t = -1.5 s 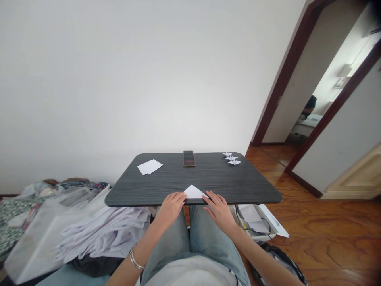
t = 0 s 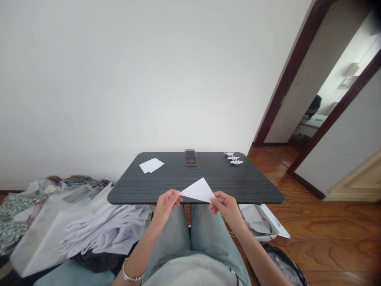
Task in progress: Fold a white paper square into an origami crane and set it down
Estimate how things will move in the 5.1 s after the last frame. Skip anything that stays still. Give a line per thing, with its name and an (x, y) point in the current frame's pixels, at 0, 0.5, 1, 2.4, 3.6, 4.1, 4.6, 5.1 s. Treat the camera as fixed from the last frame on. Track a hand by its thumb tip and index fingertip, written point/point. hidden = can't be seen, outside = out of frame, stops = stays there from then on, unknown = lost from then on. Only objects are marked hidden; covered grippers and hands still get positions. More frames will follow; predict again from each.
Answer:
white origami paper square: (199, 191) (197, 189) (191, 192) (195, 191) (194, 194) stops
left hand: (179, 192)/(182, 197) (182, 193)/(181, 200) (199, 201)/(196, 193) (167, 191)/(171, 187) (187, 197)/(187, 189) (188, 198)/(188, 189) (183, 194)/(186, 188) (186, 201)/(191, 193)
right hand: (211, 198)/(210, 200) (211, 197)/(213, 206) (206, 201)/(210, 209) (211, 198)/(210, 206) stops

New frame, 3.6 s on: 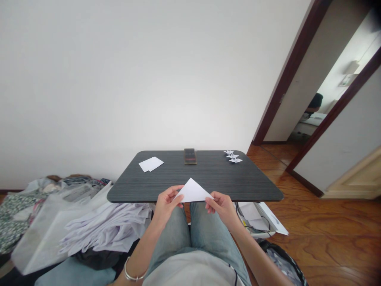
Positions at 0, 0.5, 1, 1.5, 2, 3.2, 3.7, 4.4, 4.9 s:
white origami paper square: (193, 192) (194, 193) (193, 193) (194, 195) (188, 192) (190, 195) (192, 197) (192, 205) (193, 207)
left hand: (185, 195)/(186, 187) (187, 196)/(187, 187) (182, 192)/(185, 186) (185, 199)/(189, 191) (186, 197)/(189, 190) (183, 193)/(181, 197) (182, 195)/(176, 180) (179, 207)/(187, 200) (182, 205)/(189, 202)
right hand: (205, 197)/(209, 205) (204, 198)/(207, 206) (203, 198)/(206, 205) (203, 198)/(206, 205) (208, 195)/(207, 184) (204, 204)/(202, 204) (204, 203)/(205, 205) (203, 207)/(204, 209) (202, 209)/(195, 205)

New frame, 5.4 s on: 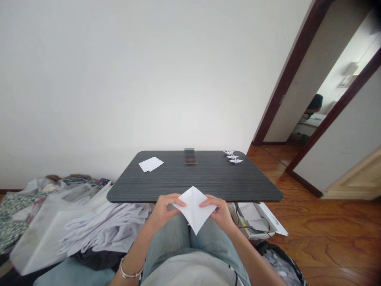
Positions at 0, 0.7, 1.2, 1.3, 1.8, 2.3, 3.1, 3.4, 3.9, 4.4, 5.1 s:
white origami paper square: (194, 209) (195, 198) (193, 196) (192, 196) (191, 197) (191, 198) (192, 200) (191, 203) (193, 206) stops
left hand: (185, 208)/(187, 208) (187, 203)/(180, 210) (185, 198)/(176, 206) (185, 199)/(177, 206) (190, 211)/(191, 201) (190, 212)/(193, 206) (192, 206)/(191, 208) (190, 200)/(185, 206) (192, 203)/(188, 195) (193, 206)/(189, 198) (193, 206)/(190, 197)
right hand: (201, 210)/(199, 208) (204, 199)/(210, 207) (204, 198)/(205, 201) (205, 197)/(206, 201) (201, 202)/(204, 205) (199, 209)/(200, 206) (198, 202)/(205, 207) (199, 200)/(205, 203) (201, 197)/(204, 190) (203, 192)/(203, 190) (203, 192)/(203, 190)

